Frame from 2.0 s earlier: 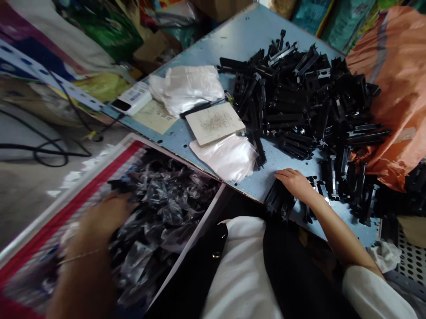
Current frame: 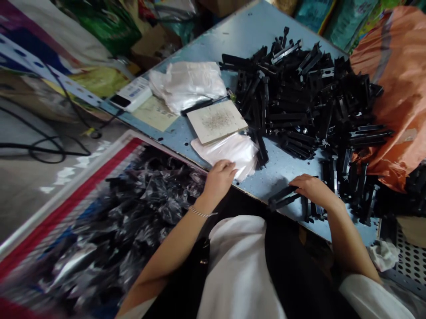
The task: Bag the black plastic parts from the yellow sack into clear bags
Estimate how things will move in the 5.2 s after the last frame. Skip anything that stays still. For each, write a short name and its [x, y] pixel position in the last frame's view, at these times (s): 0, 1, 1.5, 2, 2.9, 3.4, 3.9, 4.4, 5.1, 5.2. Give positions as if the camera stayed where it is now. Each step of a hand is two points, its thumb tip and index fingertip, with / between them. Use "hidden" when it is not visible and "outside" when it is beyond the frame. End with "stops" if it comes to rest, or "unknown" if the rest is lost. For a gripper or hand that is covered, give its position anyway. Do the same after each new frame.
black plastic part: [308, 209] [308, 209] [308, 209] [299, 192] [263, 165] [256, 163] hidden hidden hidden hidden
black plastic part: hidden [317, 196] [317, 196] [317, 196] [317, 196] [317, 196] [317, 196] [301, 191] [260, 169] [261, 169]
clear plastic bag: [232, 157] [247, 157] hidden hidden hidden hidden hidden hidden hidden hidden
clear plastic bag: hidden hidden [230, 157] [233, 157] [234, 158] [253, 160] hidden hidden hidden hidden
left hand: [233, 171]/[235, 169] [248, 186]/[261, 171] [194, 209]/[193, 209] [239, 161]/[238, 164] [228, 176]/[241, 168] [248, 195]/[262, 181] unknown

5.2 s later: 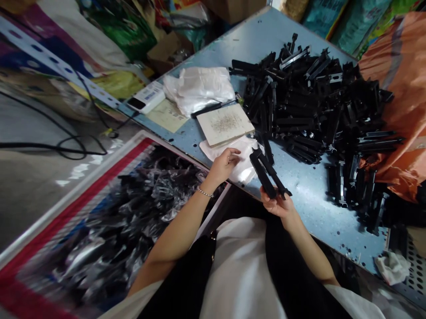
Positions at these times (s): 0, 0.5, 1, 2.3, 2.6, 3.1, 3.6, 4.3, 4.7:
black plastic part: [268, 174] [265, 177] [260, 179] hidden hidden hidden hidden hidden hidden
black plastic part: hidden hidden hidden [283, 178] [307, 196] [314, 193] [325, 207] [324, 197] [319, 198]
left hand: [238, 160]/[238, 155] [234, 160]/[240, 159] [243, 174]/[258, 164] [288, 176]/[284, 172] [310, 196]/[304, 194] [317, 194]/[309, 191] [319, 194]/[315, 200] [321, 189]/[315, 188] [320, 191]/[311, 189]
right hand: [274, 190]/[264, 190] [269, 190]/[261, 189] [265, 187]/[258, 188] [282, 199]/[286, 183] [313, 184]/[306, 186] [304, 213]/[298, 220] [317, 223]/[312, 227] [308, 221]/[307, 228] [309, 220]/[305, 224]

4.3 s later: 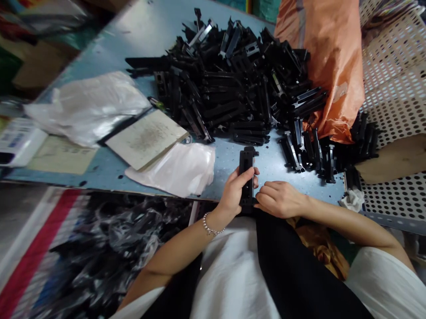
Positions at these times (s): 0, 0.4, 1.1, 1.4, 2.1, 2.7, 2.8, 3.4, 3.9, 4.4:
black plastic part: [247, 178] [249, 180] [272, 191] stops
black plastic part: hidden [292, 152] [273, 161] [263, 175] [249, 180] hidden hidden hidden [262, 186] [262, 186]
black plastic part: hidden hidden hidden hidden [301, 145] [261, 165] [264, 174] [249, 175] [247, 180] [247, 180]
black plastic part: hidden hidden hidden hidden hidden hidden hidden hidden [302, 153] [260, 177]
left hand: [254, 168]/[255, 169] [256, 170]/[255, 170] [268, 164]/[269, 155] [264, 174]/[264, 168] [251, 171]/[243, 163] [263, 162]/[262, 152] [268, 163]/[267, 155] [248, 160]/[256, 167] [241, 170]/[240, 164] [264, 168]/[270, 161]
right hand: [252, 205]/[261, 209] [258, 202]/[261, 205] [281, 171]/[277, 178] [269, 172]/[270, 161] [267, 166]/[271, 166] [275, 169]/[272, 163] [273, 173]/[269, 171] [251, 205]/[255, 197] [308, 147]/[317, 139] [275, 170]/[270, 170]

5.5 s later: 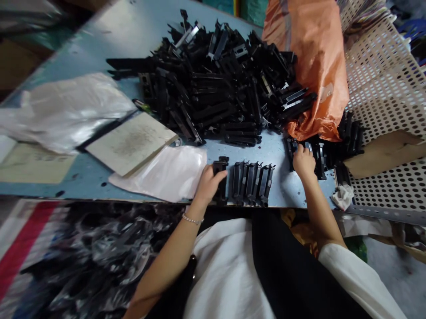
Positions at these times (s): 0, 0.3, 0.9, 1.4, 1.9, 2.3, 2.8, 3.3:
black plastic part: [266, 184] [266, 184] [266, 184] [269, 178] [278, 174] stops
black plastic part: [252, 183] [252, 183] [252, 183] [254, 179] [267, 178] [272, 180] stops
black plastic part: [238, 182] [238, 182] [238, 182] [238, 182] [257, 180] [260, 181] stops
black plastic part: [220, 178] [223, 178] [245, 183] stops
black plastic part: [292, 152] [289, 156] [240, 175] [198, 174] [225, 190] [232, 179] [194, 173] [193, 180]
left hand: [225, 169]/[221, 165] [226, 171]/[217, 158] [242, 169]/[244, 161] [206, 165]/[203, 159] [238, 172]/[241, 177] [197, 174]/[201, 174] [170, 172]/[170, 170] [161, 182]/[166, 164]
right hand: [293, 153]/[295, 148] [290, 158]/[287, 154] [251, 168]/[250, 169] [245, 192]/[245, 184] [267, 178]/[259, 169] [252, 177]/[247, 173] [216, 190]/[214, 184] [210, 192]/[209, 185]

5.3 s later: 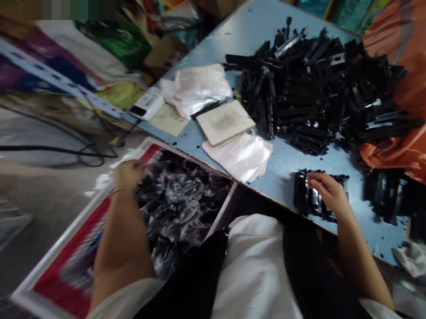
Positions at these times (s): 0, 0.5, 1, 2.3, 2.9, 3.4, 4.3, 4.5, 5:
black plastic part: [315, 197] [315, 197] [315, 197] [315, 197] [315, 197] [304, 195] [258, 171] [258, 161] hidden
black plastic part: [302, 192] [302, 192] [302, 192] [257, 174] [238, 168] hidden hidden hidden hidden
clear plastic bag: [243, 157] [243, 157] [243, 157] [245, 155] [240, 167] hidden hidden hidden hidden
clear plastic bag: hidden hidden hidden hidden hidden [241, 157] [243, 156] [255, 159] hidden
right hand: [309, 180]/[305, 176] [304, 181]/[301, 176] [310, 183]/[302, 177] [259, 186]/[257, 190] [262, 192]/[256, 189] [312, 179]/[299, 179] [260, 182]/[255, 185] [260, 177]/[261, 180] [310, 187]/[299, 181]

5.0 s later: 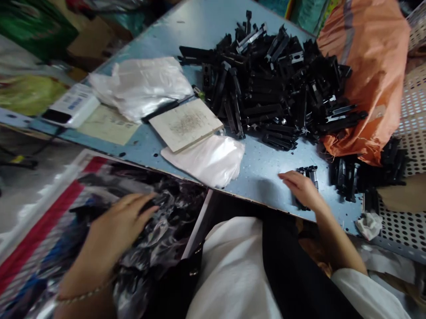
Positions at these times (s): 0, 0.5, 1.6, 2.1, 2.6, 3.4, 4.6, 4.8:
black plastic part: [312, 183] [312, 183] [312, 183] [312, 188] [287, 176] [227, 165] hidden hidden
black plastic part: [302, 190] [279, 189] [232, 162] hidden hidden hidden hidden hidden
black plastic part: hidden hidden hidden hidden hidden hidden [261, 170] [275, 176]
clear plastic bag: [210, 160] [213, 160] [232, 162] hidden hidden hidden hidden hidden
clear plastic bag: hidden hidden hidden [212, 159] [215, 159] [228, 163] hidden hidden
left hand: [155, 207]/[163, 197] [228, 170]/[227, 171] [241, 201]/[254, 185] [161, 191]/[162, 190] [229, 166]/[230, 170] [240, 196]/[254, 182] [266, 166]/[264, 154] [279, 176]/[274, 161]
right hand: [284, 183]/[274, 178] [289, 177]/[282, 176] [237, 188]/[238, 188] [314, 177]/[301, 171] [300, 177]/[296, 173] unknown

